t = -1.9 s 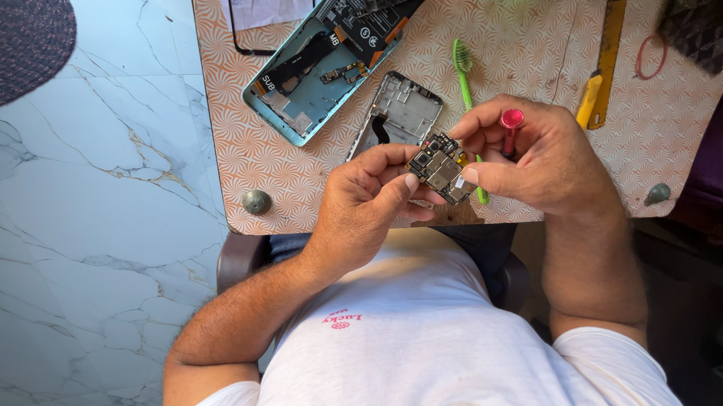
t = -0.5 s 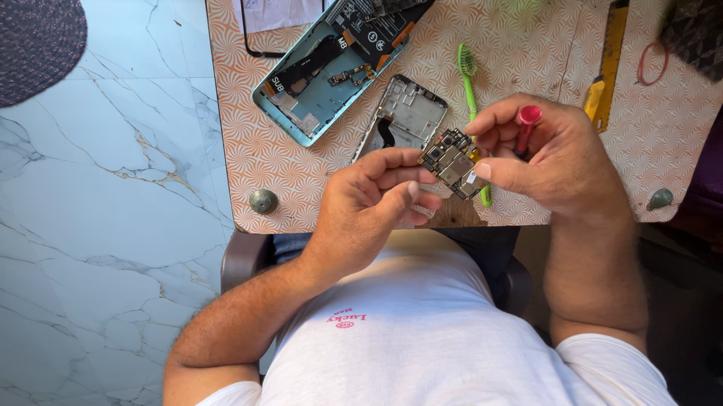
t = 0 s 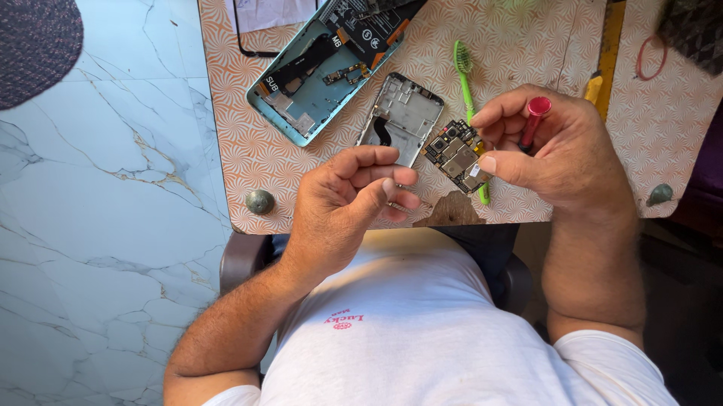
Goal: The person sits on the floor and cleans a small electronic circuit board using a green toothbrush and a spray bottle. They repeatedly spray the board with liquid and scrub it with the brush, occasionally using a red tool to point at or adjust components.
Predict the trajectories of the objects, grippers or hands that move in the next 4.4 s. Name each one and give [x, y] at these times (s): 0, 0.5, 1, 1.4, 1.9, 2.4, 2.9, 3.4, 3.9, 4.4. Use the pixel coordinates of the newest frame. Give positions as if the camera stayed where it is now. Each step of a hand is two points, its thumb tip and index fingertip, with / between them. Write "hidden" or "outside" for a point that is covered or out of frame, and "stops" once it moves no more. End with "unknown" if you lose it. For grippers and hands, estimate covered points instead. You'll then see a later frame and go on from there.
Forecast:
small phone circuit board: [459, 157] [451, 156] [443, 158] [442, 159] [445, 161] stops
red precision screwdriver: [531, 127] [524, 125] [513, 129] [512, 129] [514, 132] [515, 133] [518, 136] [520, 139] [527, 172] [498, 220]
left hand: [386, 184]/[396, 154] [396, 181]/[404, 148] [400, 178]/[410, 149] [400, 178]/[409, 152] [403, 179]/[413, 153] [403, 180]/[414, 154] [407, 181]/[416, 155] [410, 181]/[420, 156] [412, 179]/[422, 164] [397, 163]/[430, 150]
right hand: [485, 163]/[480, 122] [479, 161]/[473, 122] [472, 163]/[462, 123] [471, 163]/[463, 124] [474, 165]/[465, 126] [474, 165]/[465, 127] [475, 168]/[467, 130] [473, 170]/[469, 131] [470, 183]/[476, 139] [448, 183]/[453, 192]

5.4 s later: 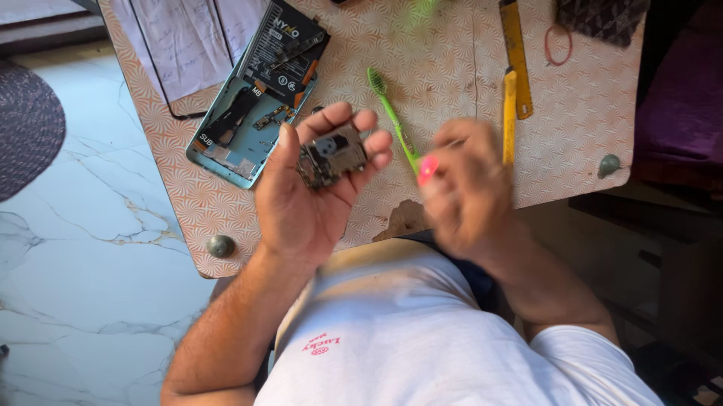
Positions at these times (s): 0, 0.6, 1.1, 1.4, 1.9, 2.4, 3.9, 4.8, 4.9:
small phone circuit board: [332, 157] [345, 160] [345, 162] [349, 161] [350, 169] [328, 173] [298, 168] [287, 160] [291, 160]
red precision screwdriver: [438, 161] [447, 152] [456, 177] stops
green spray bottle: hidden hidden hidden outside outside hidden [505, 288] [529, 3] [530, 22]
left hand: [280, 126]/[345, 109] [245, 117]/[354, 131] [243, 116]/[357, 131] [249, 120]/[362, 136] [251, 131]/[366, 143] [236, 141]/[345, 142] [187, 135]/[311, 133] [198, 129]/[303, 127] [202, 127]/[304, 127]
right hand: [415, 176]/[426, 160] [438, 128]/[465, 140] [444, 125]/[469, 115] [497, 74]/[551, 11] outside unknown

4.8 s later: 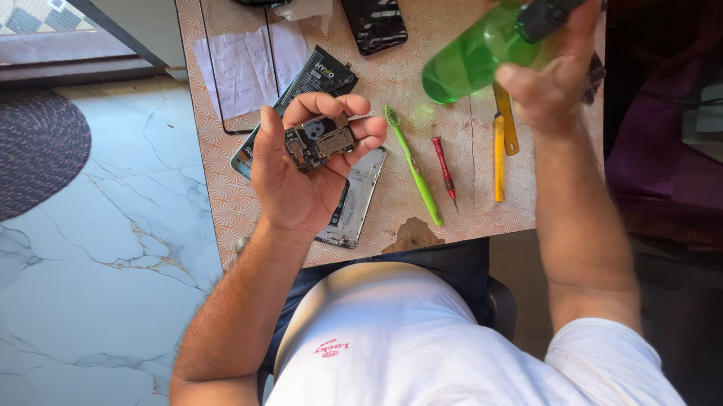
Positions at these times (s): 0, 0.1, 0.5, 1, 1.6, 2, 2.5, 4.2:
small phone circuit board: [319, 142] [321, 143] [327, 143] [340, 135] [351, 136] [352, 137] [348, 139] [338, 136]
green spray bottle: [491, 51] [492, 60] [476, 182] [439, 183] [407, 186] [408, 182] [409, 189] [461, 29]
left hand: [260, 111]/[333, 120] [263, 111]/[333, 120] [265, 110]/[339, 122] [266, 97]/[356, 113] [283, 99]/[373, 104] [288, 97]/[373, 103] [282, 98]/[372, 104] [267, 96]/[356, 102]
right hand: [502, 69]/outside [486, 74]/outside [482, 197]/[529, 49] [411, 223]/[440, 127] [387, 210]/[388, 133] [385, 205]/[393, 130] [389, 212]/[395, 131] unknown

